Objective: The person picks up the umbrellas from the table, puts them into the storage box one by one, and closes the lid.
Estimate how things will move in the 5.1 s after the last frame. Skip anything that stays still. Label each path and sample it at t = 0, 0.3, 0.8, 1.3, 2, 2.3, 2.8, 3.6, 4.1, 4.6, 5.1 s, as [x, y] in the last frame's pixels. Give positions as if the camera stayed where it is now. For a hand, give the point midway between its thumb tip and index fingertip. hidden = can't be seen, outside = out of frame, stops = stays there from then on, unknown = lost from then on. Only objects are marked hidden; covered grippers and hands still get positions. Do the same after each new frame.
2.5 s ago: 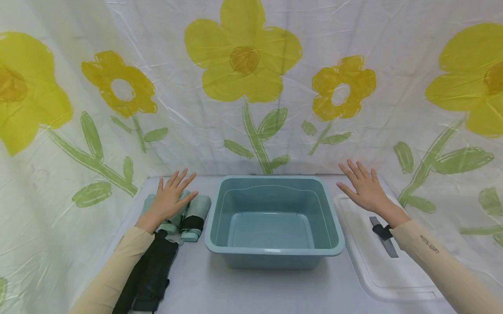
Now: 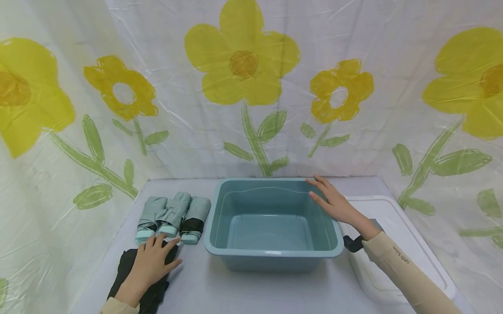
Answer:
black folded umbrella: [156, 278] [156, 278] [156, 278] [156, 276] [160, 271] [165, 267] [171, 255] [178, 239] [182, 231] [185, 226] [188, 217]
left hand: [177, 252] [172, 253] [169, 255] [167, 257] [169, 252] [176, 248] [179, 234] [183, 219] [185, 211] [187, 204] [189, 195]

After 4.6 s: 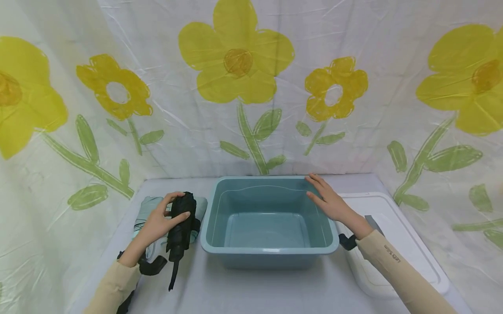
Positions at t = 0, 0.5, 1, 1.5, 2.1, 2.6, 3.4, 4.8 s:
black folded umbrella: [181, 225] [183, 216] [192, 206] [204, 200] [216, 197] [228, 197] [248, 203] [275, 216]
left hand: [183, 203] [185, 194] [193, 184] [205, 178] [217, 175] [230, 175] [251, 182] [278, 196]

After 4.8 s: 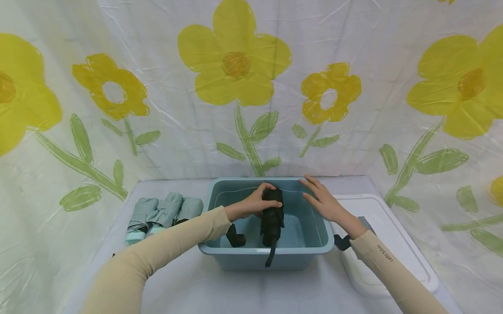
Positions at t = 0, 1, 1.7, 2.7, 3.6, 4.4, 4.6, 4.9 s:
black folded umbrella: [272, 216] [288, 222] [294, 228] stops
left hand: [275, 197] [291, 206] [296, 214] [297, 218] [287, 209] [272, 199] [269, 198] [259, 196]

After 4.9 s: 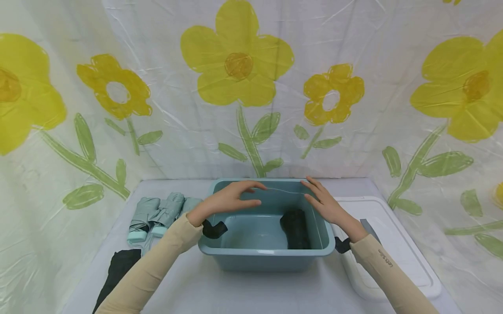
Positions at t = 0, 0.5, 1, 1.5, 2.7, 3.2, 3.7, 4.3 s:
left hand: [260, 197] [243, 193] [229, 193] [215, 195] [193, 219] [184, 234] [173, 243] [159, 248]

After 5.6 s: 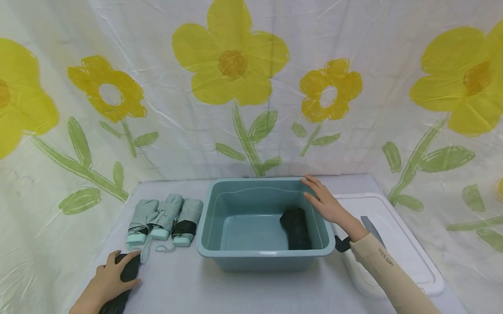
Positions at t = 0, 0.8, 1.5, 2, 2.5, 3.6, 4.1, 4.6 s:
black folded umbrella: [120, 284] [120, 285] [124, 280] [131, 274] [139, 266] [158, 245] [162, 240] [168, 233]
left hand: [137, 266] [134, 271] [139, 261] [144, 249] [152, 242] [164, 223] [168, 218] [173, 208]

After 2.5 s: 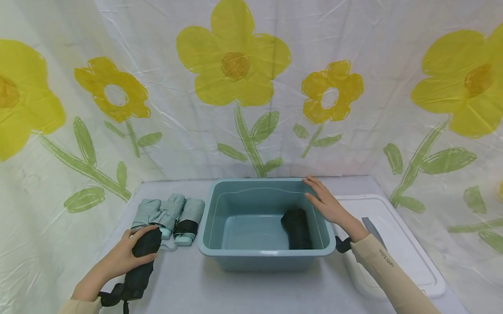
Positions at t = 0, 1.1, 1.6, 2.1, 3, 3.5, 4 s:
black folded umbrella: [141, 263] [161, 242] [165, 237] [171, 230] [192, 218] [206, 213] [222, 213]
left hand: [154, 241] [166, 221] [170, 217] [175, 207] [195, 195] [209, 190] [227, 189]

